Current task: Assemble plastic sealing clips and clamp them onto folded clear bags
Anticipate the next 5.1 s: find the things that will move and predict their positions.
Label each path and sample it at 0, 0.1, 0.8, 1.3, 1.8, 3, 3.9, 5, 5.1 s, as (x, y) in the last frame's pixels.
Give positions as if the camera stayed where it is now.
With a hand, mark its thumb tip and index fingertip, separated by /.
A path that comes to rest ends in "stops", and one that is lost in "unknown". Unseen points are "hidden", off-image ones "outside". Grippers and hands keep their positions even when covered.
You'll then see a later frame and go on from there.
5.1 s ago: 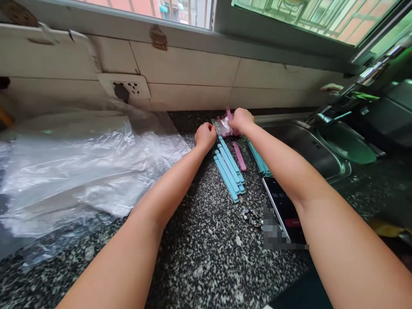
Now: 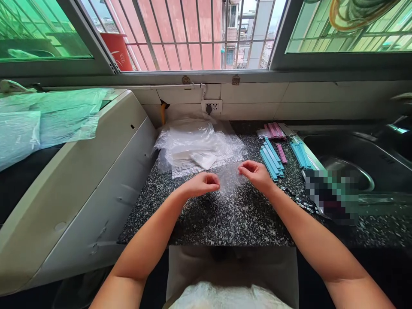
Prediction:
small clear plastic bag: (229, 179) (229, 181) (226, 193) (227, 194) (226, 191) (224, 188) (222, 182) stops
left hand: (221, 188)/(217, 190) (222, 191)/(219, 192) (225, 181)/(223, 182) (226, 180)/(223, 182) (223, 177)/(221, 179) (220, 176)/(217, 178) (217, 171)/(213, 172) stops
right hand: (237, 168)/(239, 171) (236, 170)/(238, 173) (227, 183)/(229, 187) (227, 181)/(230, 184) (228, 180)/(230, 183) (229, 180)/(231, 181) (232, 176)/(234, 178) stops

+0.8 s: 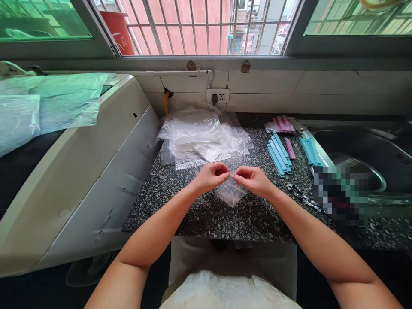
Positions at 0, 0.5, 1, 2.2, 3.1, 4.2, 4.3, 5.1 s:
small clear plastic bag: (231, 188) (232, 189) (231, 185) (229, 182) (227, 177) (227, 174) (228, 175) (229, 181)
left hand: (231, 175)/(228, 176) (232, 175)/(229, 176) (228, 172)/(226, 173) (226, 170)/(223, 171) (222, 165)/(219, 166) (221, 163)/(218, 164) (222, 163)/(218, 164) (230, 173)/(231, 173)
right hand: (233, 177)/(234, 181) (233, 175)/(235, 178) (234, 174)/(236, 177) (235, 174)/(236, 176) (239, 171)/(240, 173) (240, 170)/(242, 172) (240, 170)/(242, 173) (236, 174)/(237, 178)

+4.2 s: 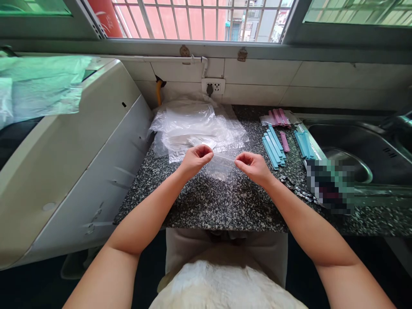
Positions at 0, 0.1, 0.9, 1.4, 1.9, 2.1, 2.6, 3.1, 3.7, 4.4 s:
small clear plastic bag: (221, 167) (221, 167) (223, 174) (222, 175) (221, 174) (221, 174) (225, 164) (224, 166) (225, 164) (228, 170)
left hand: (215, 155)/(211, 156) (216, 155)/(212, 156) (224, 165)/(225, 166) (224, 166)/(223, 169) (221, 163)/(218, 168) (221, 164)/(217, 168) (220, 159)/(215, 165) (219, 159)/(216, 165) (220, 161)/(217, 168) (222, 167)/(217, 174)
right hand: (234, 162)/(236, 165) (234, 162)/(236, 165) (230, 166)/(231, 171) (229, 167)/(230, 171) (232, 165)/(232, 169) (232, 165)/(232, 169) (237, 160)/(236, 164) (236, 160)/(236, 164) (241, 155)/(241, 158) (234, 161)/(235, 164)

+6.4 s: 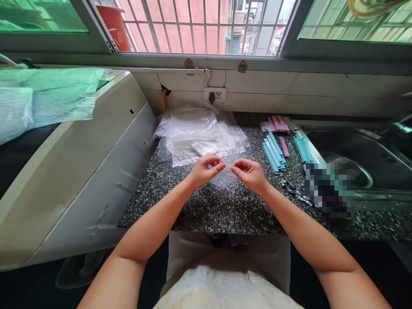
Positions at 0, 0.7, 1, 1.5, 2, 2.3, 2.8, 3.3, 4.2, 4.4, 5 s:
small clear plastic bag: (225, 174) (222, 172) (221, 171) (219, 168) (216, 170) (215, 169) (215, 169) (216, 169) (216, 170) (218, 172) (218, 175)
pink sealing clip: (285, 147) (285, 147) (285, 147) (285, 147) (285, 147) (285, 147) (285, 147) (282, 141) (221, 162) (224, 164) (224, 165)
left hand: (225, 164)/(225, 168) (223, 158)/(222, 164) (220, 156)/(220, 160) (216, 152)/(216, 156) (212, 150)/(212, 154) (211, 150)/(211, 156) (213, 151)/(212, 157) (213, 153)/(213, 158) (216, 157)/(215, 162) (219, 160)/(218, 163) (219, 165)/(219, 168)
right hand: (230, 168)/(233, 171) (229, 167)/(233, 170) (226, 170)/(230, 173) (223, 174)/(226, 177) (223, 177)/(225, 179) (244, 150)/(244, 153) (280, 138)/(287, 142) (281, 138)/(285, 142) (234, 166)/(235, 167) (233, 170)/(235, 170) (235, 166)/(237, 173)

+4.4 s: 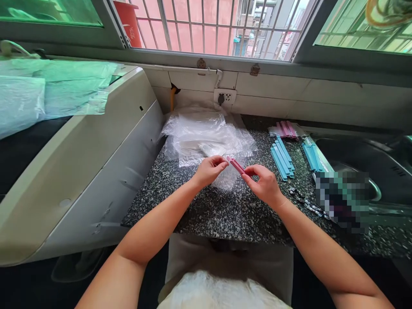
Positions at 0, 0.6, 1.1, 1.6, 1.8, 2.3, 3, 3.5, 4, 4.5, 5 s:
pink sealing clip: (241, 169) (242, 170) (242, 171) (241, 169) (243, 170) (244, 167) (246, 169) (245, 172) (246, 175) stops
left hand: (228, 163)/(227, 166) (229, 168)/(228, 171) (228, 172)/(228, 173) (228, 169)/(226, 171) (227, 168)/(225, 170) (232, 169)/(228, 169) (232, 164)/(227, 170) (230, 161)/(226, 171) (231, 163)/(227, 174) stops
right hand: (243, 175)/(244, 175) (246, 171)/(247, 177) (245, 170)/(247, 177) (241, 173)/(243, 176) (241, 175)/(242, 173) (245, 172)/(244, 171) (243, 173)/(244, 173) (242, 176)/(243, 177) (240, 179)/(244, 181) stops

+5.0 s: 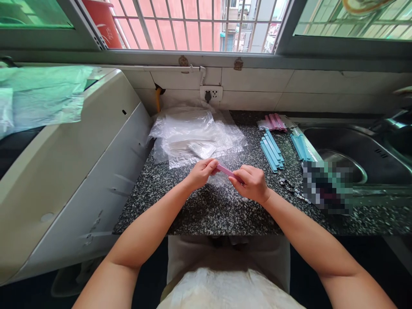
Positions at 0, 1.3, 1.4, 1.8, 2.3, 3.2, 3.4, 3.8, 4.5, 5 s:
small clear plastic bag: (220, 177) (219, 176) (220, 176) (221, 175) (219, 174) (210, 166) stops
pink sealing clip: (228, 173) (229, 172) (229, 172) (229, 170) (233, 169) (237, 165) (236, 164) (234, 163) (234, 163) (236, 166)
left hand: (220, 160)/(214, 173) (220, 159)/(218, 170) (220, 160)/(218, 170) (220, 158)/(215, 171) (218, 156)/(213, 169) (204, 147)/(203, 159) (201, 146)/(201, 157) (198, 145)/(199, 155) (199, 142)/(199, 157) (200, 146)/(200, 161)
right hand: (230, 176)/(234, 179) (232, 176)/(235, 179) (232, 176)/(235, 179) (232, 175)/(235, 175) (236, 174)/(238, 173) (245, 167)/(247, 167) (246, 167)/(247, 167) (247, 167)/(246, 166) (245, 168)/(246, 167) (238, 170)/(239, 167)

